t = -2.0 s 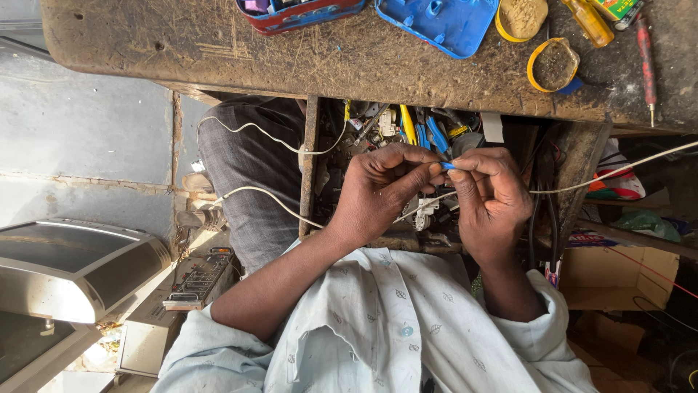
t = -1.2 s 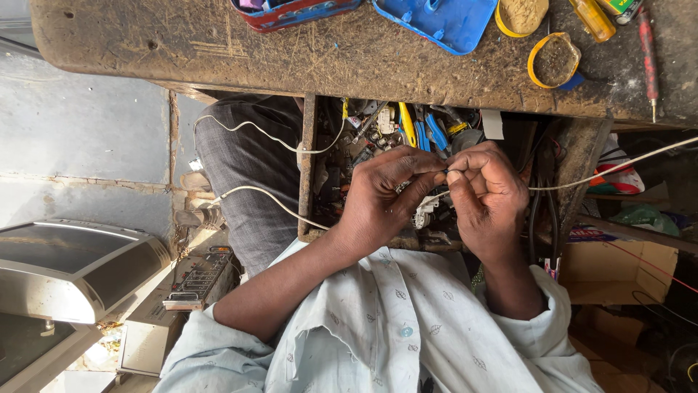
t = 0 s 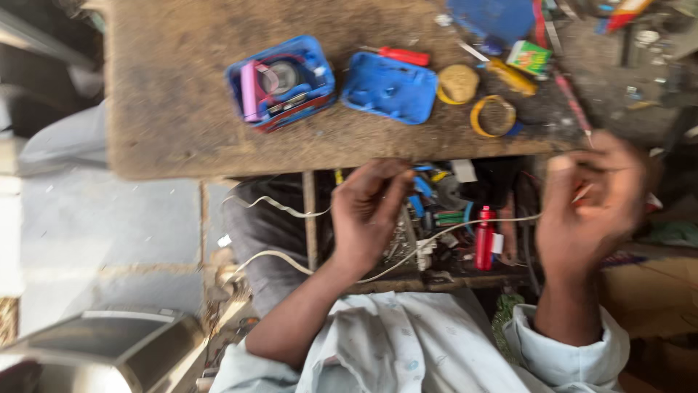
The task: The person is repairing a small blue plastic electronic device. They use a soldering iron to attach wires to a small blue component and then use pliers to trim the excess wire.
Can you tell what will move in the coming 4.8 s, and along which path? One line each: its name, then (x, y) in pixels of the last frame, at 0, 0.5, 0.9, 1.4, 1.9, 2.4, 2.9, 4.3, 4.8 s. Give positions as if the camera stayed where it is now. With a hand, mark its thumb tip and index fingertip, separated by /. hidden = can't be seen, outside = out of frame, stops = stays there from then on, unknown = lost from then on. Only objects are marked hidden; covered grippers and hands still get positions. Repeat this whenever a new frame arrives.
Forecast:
small blue component: hidden (389, 166) (379, 170) (386, 171) (393, 175) (411, 171) (425, 173) stops
soldering iron with black handle: hidden (679, 111) (693, 133) (686, 179) (645, 206) (654, 212) (536, 227) (529, 215) (527, 214)
left hand: (408, 176)/(409, 177) (377, 172)/(379, 168) (370, 178)/(373, 174) (376, 178)/(377, 179) (385, 183)/(389, 181) (400, 177)/(399, 178) (415, 180)/(414, 176) (418, 181)/(418, 173) (419, 182)/(417, 170)
right hand: (559, 158)/(588, 143) (636, 157)/(683, 158) (664, 165)/outside outside (687, 244)/(658, 230) (679, 253)/(693, 235) (571, 250)/(581, 243) (559, 231)/(563, 224) (554, 230)/(558, 224)

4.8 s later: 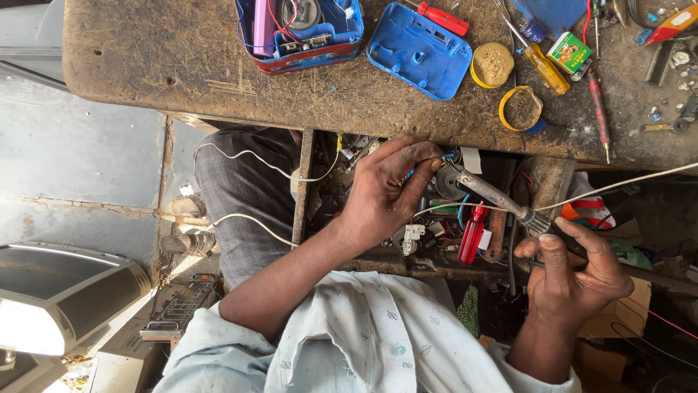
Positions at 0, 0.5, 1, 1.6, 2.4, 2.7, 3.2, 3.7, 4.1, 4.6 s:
small blue component: (447, 156) (448, 160) (430, 162) (445, 153) (448, 155) (446, 155) (445, 156) (428, 165) (410, 155) (423, 168)
soldering iron with black handle: (525, 214) (537, 220) (546, 221) (523, 216) (520, 214) (520, 213) (520, 213) (590, 219) (692, 181) hidden
left hand: (437, 164)/(438, 151) (436, 168)/(437, 160) (422, 160)/(414, 164) (431, 159)/(434, 154) (433, 163)/(436, 156) (432, 164)/(435, 149) (432, 167)/(436, 152) (417, 165)/(419, 161) (401, 158)/(404, 157) (410, 171)/(415, 171)
right hand: (549, 232)/(553, 228) (567, 244)/(567, 234) (574, 246)/(571, 238) (550, 238)/(550, 232) (547, 235)/(547, 229) (546, 231)/(548, 226) (545, 231)/(545, 224) (613, 253)/(612, 242) (693, 214)/outside (680, 152)/(682, 168)

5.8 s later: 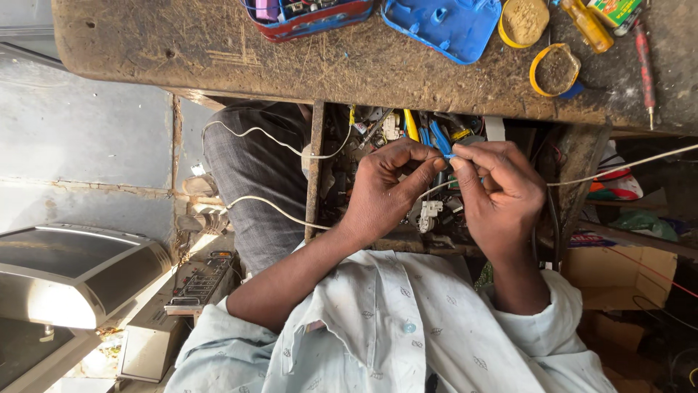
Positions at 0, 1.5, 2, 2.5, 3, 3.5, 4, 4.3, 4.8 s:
small blue component: (448, 156) (431, 173) (433, 172) (421, 154) (425, 147) (438, 148) stops
soldering iron with black handle: hidden hidden hidden hidden hidden (563, 218) (524, 209) stops
left hand: (438, 165)/(439, 162) (421, 186)/(426, 169) (420, 177)/(427, 165) (411, 166)/(419, 151) (419, 157)/(428, 142) (428, 159)/(435, 144) stops
right hand: (458, 159)/(461, 146) (442, 179)/(444, 169) (514, 173)/(529, 156) outside outside (608, 250)/(602, 240) (562, 233)/(552, 224) stops

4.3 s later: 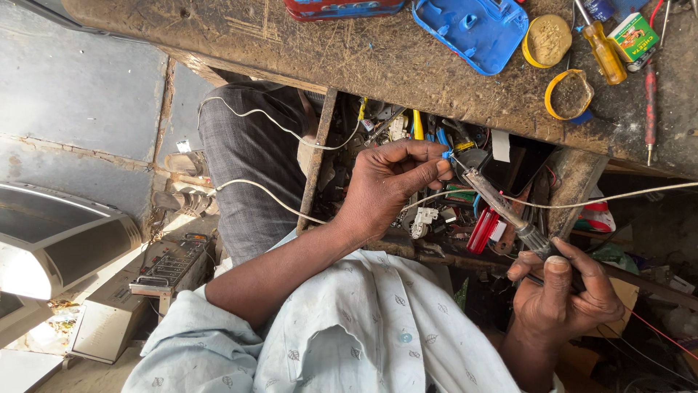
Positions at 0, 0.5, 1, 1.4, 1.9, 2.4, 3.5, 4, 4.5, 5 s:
small blue component: (447, 155) (447, 155) (447, 154) (447, 154) (445, 153) (443, 154) (408, 145) (376, 142) (292, 132) (266, 147)
soldering iron with black handle: (521, 227) (520, 226) (519, 226) (519, 225) (514, 226) (511, 226) outside hidden hidden hidden
left hand: (438, 167)/(445, 152) (438, 168)/(443, 152) (439, 167)/(445, 153) (439, 167)/(445, 152) (437, 166)/(443, 154) (435, 165)/(441, 153) (402, 154)/(406, 153) (371, 149)/(374, 141) (293, 142)/(288, 121) (268, 153)/(261, 135)
right hand: (556, 255)/(547, 246) (553, 253)/(545, 245) (551, 254)/(544, 245) (550, 252)/(543, 244) (542, 252)/(538, 245) (540, 254)/(538, 245) outside unknown

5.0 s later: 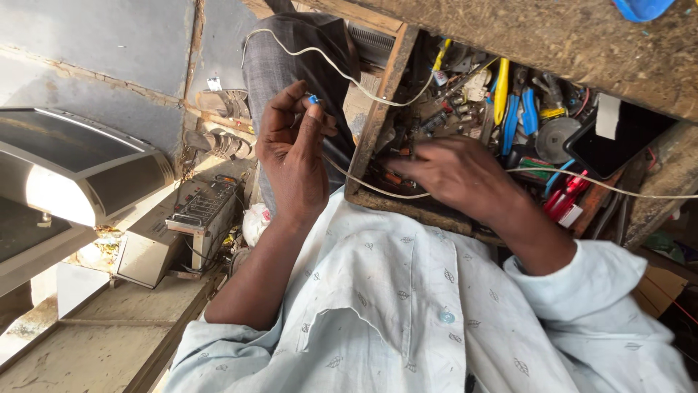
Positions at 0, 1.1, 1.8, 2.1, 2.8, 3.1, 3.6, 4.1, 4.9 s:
small blue component: (313, 99) (312, 97) (304, 102) (310, 120) (323, 128) (322, 127) (326, 125) stops
left hand: (315, 106)/(307, 84) (316, 105)/(306, 84) (307, 111)/(298, 90) (311, 127)/(302, 106) (324, 134)/(315, 112) (322, 134)/(315, 112) stops
right hand: (415, 173)/(396, 161) (444, 128)/(436, 129) (432, 152)/(430, 157) (454, 157)/(449, 150) (432, 146)/(455, 138) (456, 163)/(477, 151) (447, 163)/(435, 158) (442, 158)/(433, 153) (445, 164)/(435, 164)

